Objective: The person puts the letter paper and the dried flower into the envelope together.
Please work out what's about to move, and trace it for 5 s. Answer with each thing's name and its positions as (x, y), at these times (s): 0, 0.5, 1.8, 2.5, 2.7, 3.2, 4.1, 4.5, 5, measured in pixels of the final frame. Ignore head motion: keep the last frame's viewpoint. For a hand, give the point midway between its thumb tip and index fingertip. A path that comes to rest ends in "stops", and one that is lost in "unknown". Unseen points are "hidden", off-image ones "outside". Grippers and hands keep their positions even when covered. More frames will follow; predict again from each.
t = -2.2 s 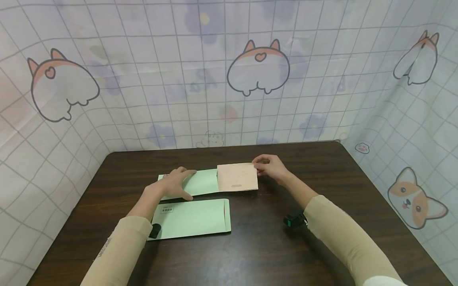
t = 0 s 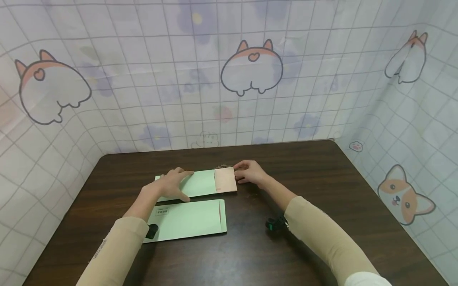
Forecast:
dried flower stem: hidden hidden hidden (234, 167) (234, 167) (235, 166) (236, 163) (239, 170) (236, 177)
right hand: (234, 170) (229, 170) (219, 171) (239, 167) (250, 165) (253, 163) (255, 165) (258, 169) (256, 173)

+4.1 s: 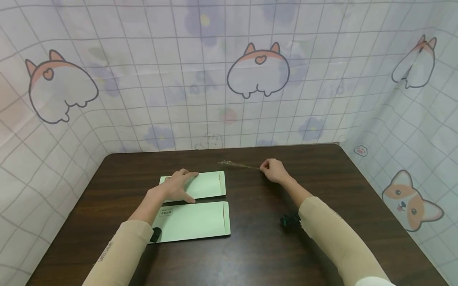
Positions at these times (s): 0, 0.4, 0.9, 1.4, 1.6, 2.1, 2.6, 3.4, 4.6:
dried flower stem: (240, 165) (243, 172) (241, 179) (234, 181) (233, 181) (230, 182) (228, 182) (225, 181) (223, 180)
right hand: (259, 168) (262, 171) (260, 175) (251, 177) (249, 177) (244, 178) (238, 179) (231, 179) (224, 179)

